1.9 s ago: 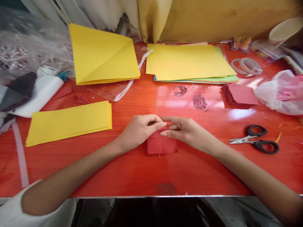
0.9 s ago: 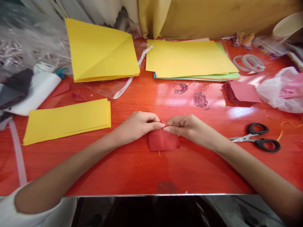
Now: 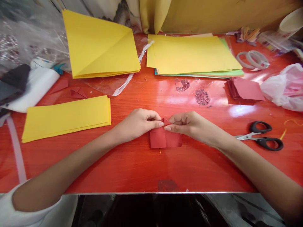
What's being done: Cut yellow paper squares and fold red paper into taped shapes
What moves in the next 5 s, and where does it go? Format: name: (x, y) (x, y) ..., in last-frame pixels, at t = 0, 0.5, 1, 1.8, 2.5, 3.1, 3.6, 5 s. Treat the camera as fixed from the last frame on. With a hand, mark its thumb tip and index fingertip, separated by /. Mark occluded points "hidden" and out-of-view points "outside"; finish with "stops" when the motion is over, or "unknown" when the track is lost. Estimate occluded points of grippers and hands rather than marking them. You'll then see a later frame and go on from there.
small folded red paper: (165, 136) (166, 136) (165, 139) (164, 138) (162, 137) (165, 138) (167, 129) (162, 127)
left hand: (164, 123)/(162, 127) (167, 118)/(165, 125) (167, 120)/(164, 126) (165, 119)/(161, 125) (162, 118)/(159, 124) (166, 119)/(162, 125) (164, 122)/(159, 128) (168, 119)/(172, 115)
right hand: (164, 127)/(175, 133) (164, 129)/(176, 134) (167, 130)/(171, 136) (165, 126)/(174, 134) (165, 127)/(176, 134) (167, 129)/(169, 133) (169, 116)/(170, 125) (170, 120)/(166, 124)

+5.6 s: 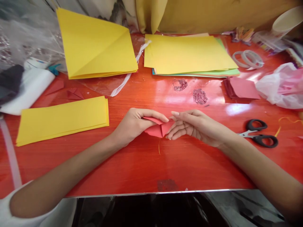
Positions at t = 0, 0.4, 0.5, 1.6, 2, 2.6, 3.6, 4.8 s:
small folded red paper: (160, 128) (161, 132) (173, 164) (165, 114) (158, 113) (157, 112) (156, 108) (156, 109)
left hand: (156, 124)/(168, 121) (164, 121)/(168, 123) (166, 122)/(166, 124) (163, 117)/(161, 116) (156, 120)/(154, 102) (153, 123)/(152, 122) (153, 115)/(151, 119) (151, 117)/(152, 117)
right hand: (170, 115)/(170, 127) (168, 119)/(168, 125) (168, 117)/(167, 125) (167, 121)/(167, 126) (166, 129)/(159, 122) (160, 127)/(157, 122) (161, 117)/(158, 117) (164, 119)/(159, 117)

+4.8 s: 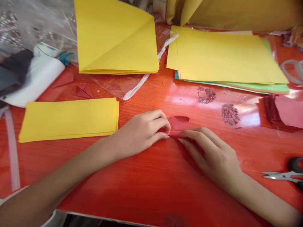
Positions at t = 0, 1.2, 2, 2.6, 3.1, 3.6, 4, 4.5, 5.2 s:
left hand: (168, 133)/(168, 132) (163, 127)/(169, 129) (163, 126)/(170, 130) (158, 127)/(166, 133) (166, 129)/(163, 132) (161, 129)/(158, 135) (160, 129)/(158, 133) (158, 128)/(164, 132) (171, 131)/(166, 129)
right hand: (184, 140)/(179, 135) (181, 133)/(180, 135) (182, 133)/(180, 134) (182, 133)/(181, 134) (181, 132)/(180, 134) (181, 132)/(180, 134) (181, 134)/(180, 134) (181, 142)/(172, 134) (176, 147)/(172, 136)

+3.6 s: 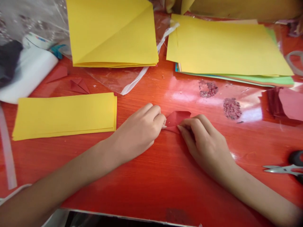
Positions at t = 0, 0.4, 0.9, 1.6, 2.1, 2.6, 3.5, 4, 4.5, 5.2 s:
small folded red paper: (175, 120) (176, 120) (177, 120) (178, 120) (179, 122) (178, 123) (201, 133) (203, 141) (196, 146) (193, 153)
left hand: (161, 124)/(158, 131) (159, 124)/(158, 129) (158, 123)/(164, 127) (171, 126)/(166, 124) (173, 127)/(166, 124) (165, 123)/(167, 123) (189, 134)/(191, 141) (146, 97)/(148, 106) (183, 139)/(187, 133) (177, 136)/(186, 137)
right hand: (181, 128)/(180, 130) (181, 129)/(180, 130) (181, 138)/(172, 130) (177, 142)/(172, 131) (192, 147)/(184, 135) (196, 143)/(190, 134) (196, 147)/(194, 150) (196, 147)/(201, 159) (192, 154)/(192, 164) (199, 144)/(186, 152)

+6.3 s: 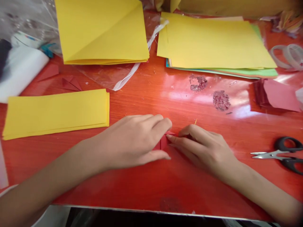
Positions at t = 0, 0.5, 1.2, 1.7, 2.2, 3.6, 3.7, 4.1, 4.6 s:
small folded red paper: (166, 143) (168, 139) (169, 137) (169, 136) (171, 136) (169, 135) (169, 135) (168, 135) (164, 135)
left hand: (166, 150)/(162, 135) (160, 144)/(156, 142) (167, 136)/(163, 135) (159, 138)/(160, 140) (165, 134)/(166, 133) (164, 132)/(158, 140) (163, 131)/(158, 140) (164, 132)/(155, 139) (158, 131)/(150, 139)
right hand: (176, 143)/(171, 141) (177, 140)/(171, 138) (182, 140)/(173, 135) (183, 146)/(176, 141) (184, 138)/(177, 138) (178, 135)/(178, 137) (178, 135)/(178, 137) (178, 135)/(181, 136) (179, 136)/(185, 139)

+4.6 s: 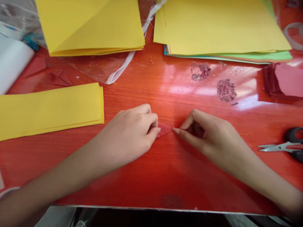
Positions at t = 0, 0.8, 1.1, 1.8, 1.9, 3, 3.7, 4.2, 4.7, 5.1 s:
small folded red paper: (163, 130) (153, 126) (149, 124) (162, 131) (165, 132) (176, 136) (173, 152) (169, 149) (179, 134) (194, 125)
left hand: (157, 126)/(149, 135) (163, 136)/(167, 121) (169, 156)/(167, 129) (162, 145)/(157, 128) (159, 134)/(155, 130) (176, 133)/(167, 146) (183, 132)/(173, 141) (177, 127)/(169, 137) (182, 117)/(182, 111) (175, 133)/(185, 131)
right hand: (180, 130)/(186, 133) (172, 144)/(170, 131) (179, 142)/(168, 126) (190, 143)/(180, 130) (191, 142)/(181, 131) (183, 137)/(180, 146) (175, 148)/(180, 163) (177, 154)/(186, 167) (181, 134)/(183, 144) (193, 127)/(194, 133)

